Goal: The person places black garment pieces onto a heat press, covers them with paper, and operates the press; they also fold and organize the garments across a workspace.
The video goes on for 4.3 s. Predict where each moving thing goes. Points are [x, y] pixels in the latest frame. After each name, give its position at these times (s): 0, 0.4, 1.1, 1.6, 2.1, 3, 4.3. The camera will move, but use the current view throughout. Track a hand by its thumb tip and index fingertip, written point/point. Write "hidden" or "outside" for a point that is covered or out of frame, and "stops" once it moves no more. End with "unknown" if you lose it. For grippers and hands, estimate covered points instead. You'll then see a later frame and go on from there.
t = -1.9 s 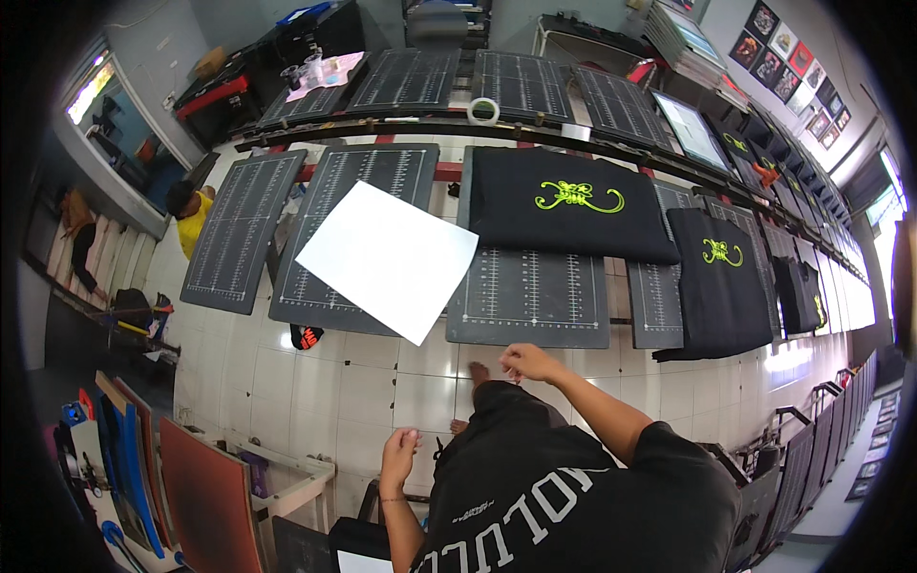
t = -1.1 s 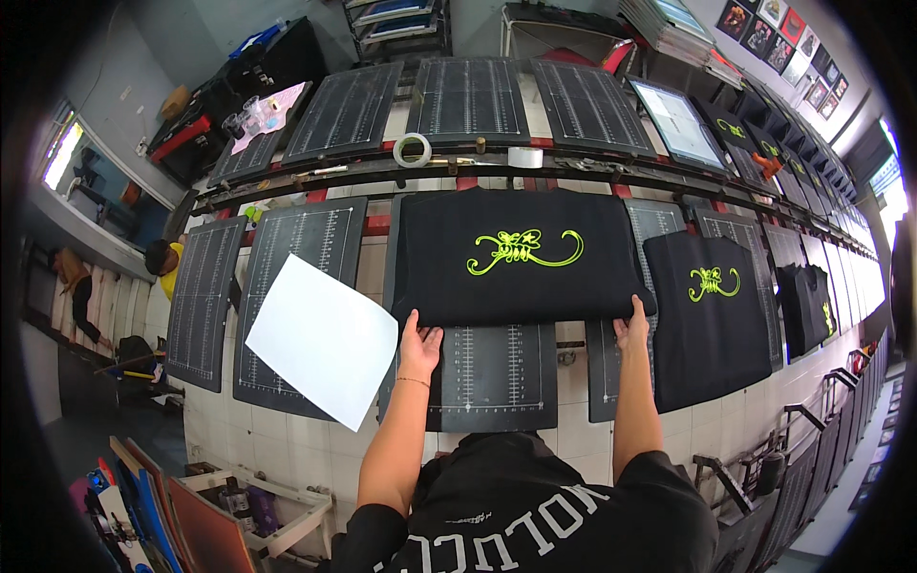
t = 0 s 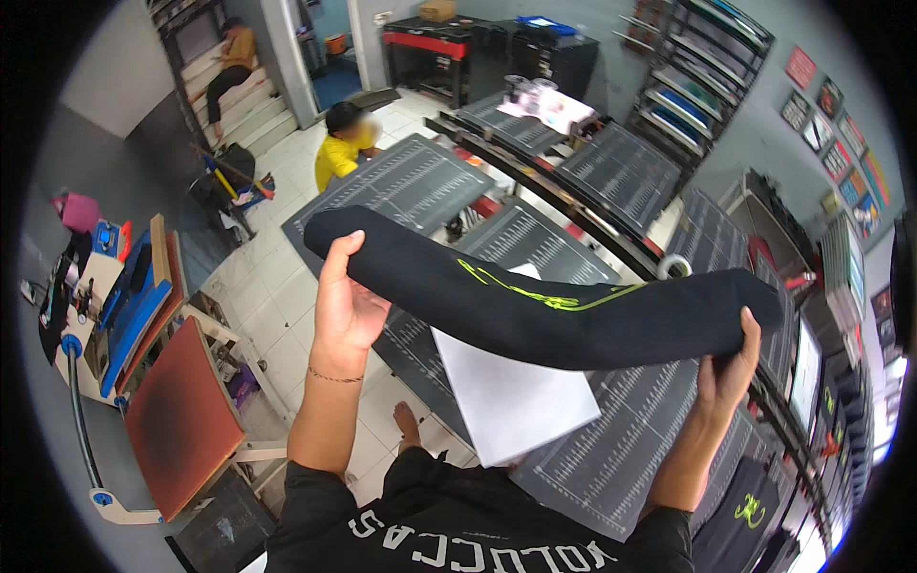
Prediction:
stack of black garment pieces with green ornament print: [545, 315] [336, 160] [367, 228] [365, 214] [363, 193] [276, 99] [375, 198]
left hand: [356, 233]/[373, 223] [236, 187]/[244, 186] [300, 272]/[297, 281] [289, 232]/[296, 239] [295, 253]/[309, 244] [152, 75]/[157, 72] [377, 184]/[373, 166]
right hand: [748, 311]/[738, 296] [479, 108]/[481, 110] [505, 222]/[521, 220] [481, 201]/[490, 195] [476, 176]/[492, 157] [366, 12]/outside [490, 240]/[494, 239]

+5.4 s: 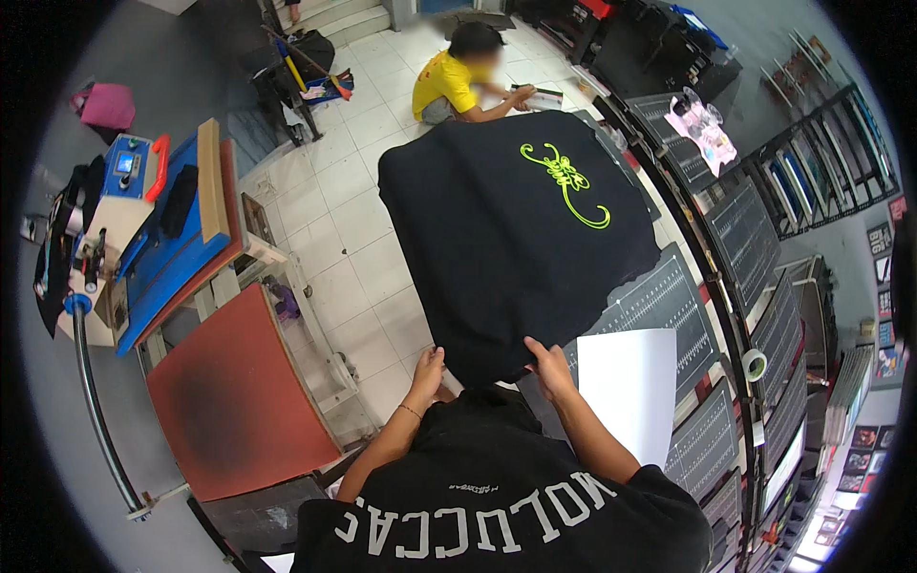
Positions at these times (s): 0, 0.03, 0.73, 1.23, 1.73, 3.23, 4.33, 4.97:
stack of black garment pieces with green ornament print: [513, 236] [511, 238] [521, 217] [531, 207] [536, 177] [530, 207] [530, 207] hidden
black garment piece with green ornament print: hidden hidden hidden hidden hidden [520, 223] [203, 439] [109, 503]
left hand: [442, 347]/[441, 348] [440, 348]/[441, 349] [396, 175]/[385, 172] [465, 126]/[453, 144] [503, 115]/[502, 126] [467, 308]/[469, 303] [221, 461]/[213, 434] unknown
right hand: [526, 340]/[529, 347] [529, 344]/[533, 348] [573, 321]/[566, 325] [619, 281]/[611, 283] [626, 268]/[634, 272] [555, 310]/[552, 321] outside unknown

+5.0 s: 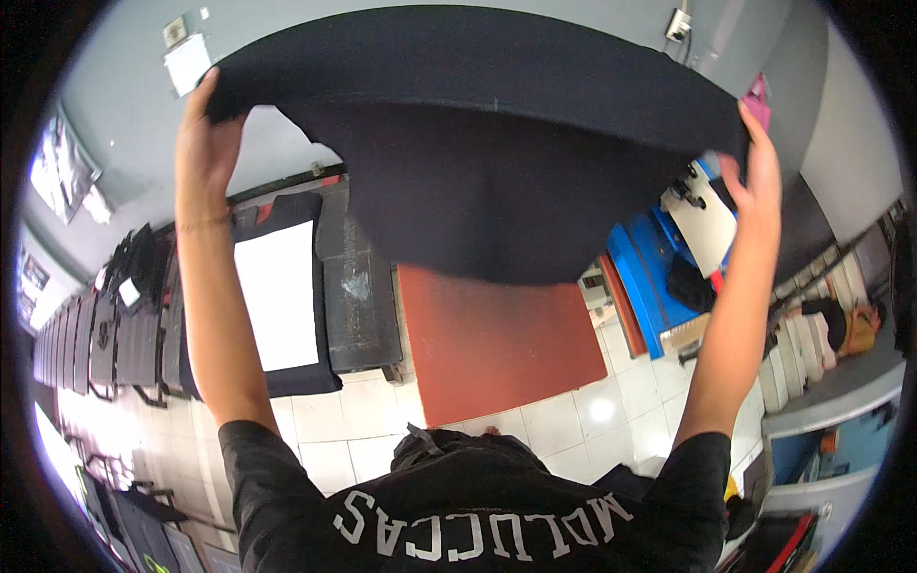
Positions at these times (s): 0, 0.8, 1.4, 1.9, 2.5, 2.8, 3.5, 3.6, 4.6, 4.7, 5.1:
black garment piece with green ornament print: [487, 143] [486, 308] [480, 314] [493, 321] [516, 299] [508, 309] [589, 294] stops
white paper sheet: outside outside outside outside outside outside [352, 378] [434, 326] [500, 284] stops
blue and cream heat press head: [695, 229] [695, 229] [695, 229] [695, 229] [695, 229] [695, 229] [695, 229] [695, 229] [695, 229] [695, 229] [682, 197]
left hand: [212, 79]/[232, 69] [371, 427]/[378, 420] [395, 462]/[402, 458] [402, 472]/[408, 467] [354, 551]/[335, 552] [346, 568]/outside [414, 377]/[413, 357] [497, 356]/[504, 338] [445, 359]/[469, 353] [443, 360]/[467, 351] [441, 369]/[466, 353]
right hand: [742, 111]/[730, 109] [626, 366]/[628, 373] [630, 383]/[628, 392] [632, 396]/[633, 393] [583, 211]/[576, 225] [566, 202]/[569, 183] [581, 310]/[588, 286] [588, 345]/[597, 323] [701, 309]/[698, 303] [725, 302]/[725, 295] [718, 277]/[729, 272]

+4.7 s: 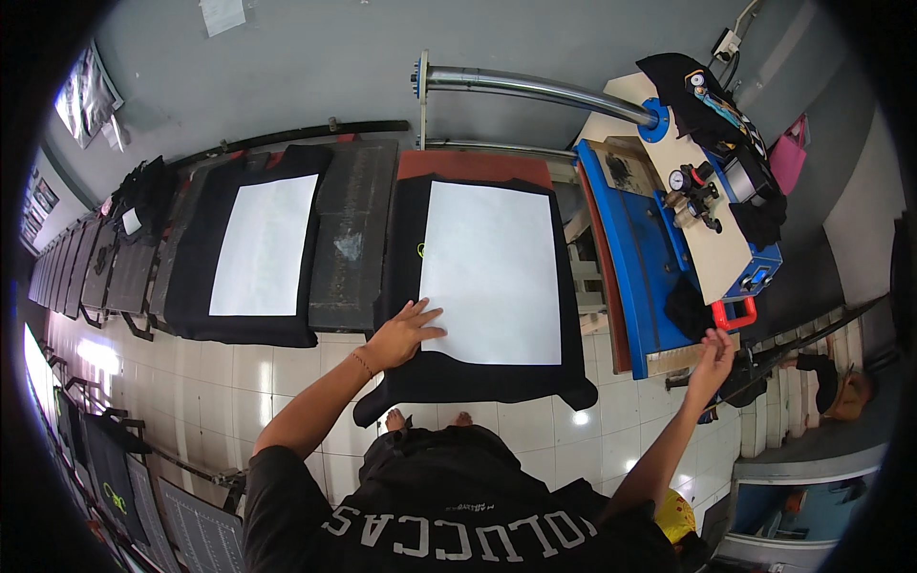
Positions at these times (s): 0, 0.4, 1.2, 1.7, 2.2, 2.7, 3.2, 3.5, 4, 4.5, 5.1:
white paper sheet: [491, 274] [485, 274] [539, 277] [539, 277] hidden hidden hidden hidden hidden hidden hidden
white paper sheet: [262, 246] [262, 246] [262, 246] [262, 246] [262, 246] [262, 246] [262, 246] [419, 221] [437, 188] [450, 134] [523, 31]
left hand: [416, 338]/[442, 333] [412, 346]/[441, 334] [512, 356]/[515, 317] [539, 346]/[537, 332] [540, 371]/[538, 363] [462, 370]/[457, 364] [387, 314]/[391, 311] [396, 313]/[393, 300] [404, 308]/[404, 305] [410, 252]/[408, 242] [428, 214]/[421, 189]
right hand: [714, 335]/[716, 328] [712, 308]/[724, 305] [717, 311]/[734, 299] [752, 308]/[762, 287] [753, 306]/[764, 284] [723, 327]/[715, 308] [444, 318]/[443, 301] [422, 281]/[430, 279] [468, 157]/[475, 160] [484, 66]/[491, 68] [576, 13]/[579, 6]

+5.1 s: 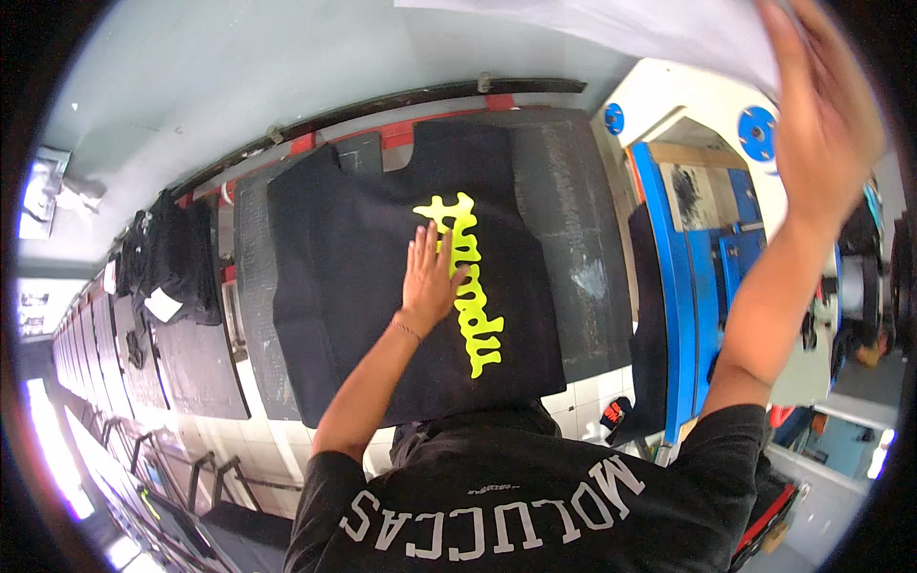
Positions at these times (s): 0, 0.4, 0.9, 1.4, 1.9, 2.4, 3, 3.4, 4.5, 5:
white paper sheet: [645, 26] [757, 352] [558, 559] outside stops
black garment piece with neon yellow lettering: [413, 279] [413, 279] [413, 279] [413, 279] [408, 288] [403, 294] [345, 413] [309, 262] [388, 304] [255, 470]
left hand: [464, 268]/[446, 233] [436, 229]/[436, 203] [443, 275]/[442, 245] [473, 389]/[468, 353] [300, 342]/[283, 343] [282, 338]/[291, 334] [160, 432]/[163, 409] [160, 354]/[165, 333] [287, 376]/[293, 370] [225, 540]/[224, 529]
right hand: [782, 35]/[779, 11] [804, 503]/[805, 497] outside [600, 417]/[607, 405] [531, 297]/[552, 291] [544, 280]/[542, 276] [682, 354]/[673, 310] [637, 257]/[631, 218] [562, 331]/[568, 318] [293, 308]/[294, 268]

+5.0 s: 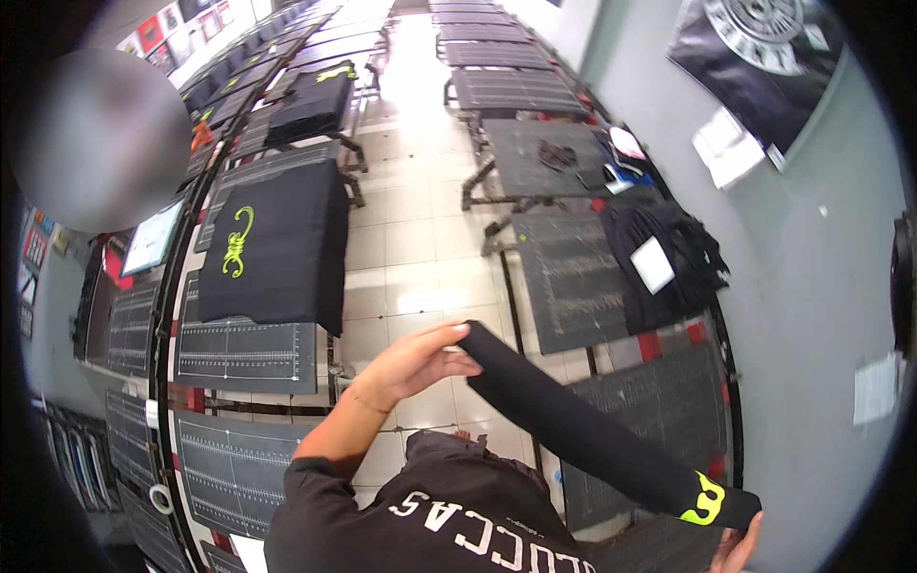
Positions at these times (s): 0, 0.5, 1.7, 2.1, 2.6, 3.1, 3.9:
black garment piece with neon yellow lettering: [602, 437] [464, 190] [300, 50] [312, 94] [312, 100] [312, 100] hidden
left hand: [464, 327]/[482, 331] [298, 194]/[321, 191] [278, 74]/[277, 77] [321, 111]/[324, 118] [335, 119]/[334, 127] [381, 180]/[383, 186] [482, 395]/[482, 395]
right hand: [753, 522]/[753, 507] [687, 199]/[674, 204] [336, 11]/[335, 16] [341, 64]/[344, 64] [339, 62]/[340, 61] [355, 148]/[348, 156] [424, 469]/[428, 485]

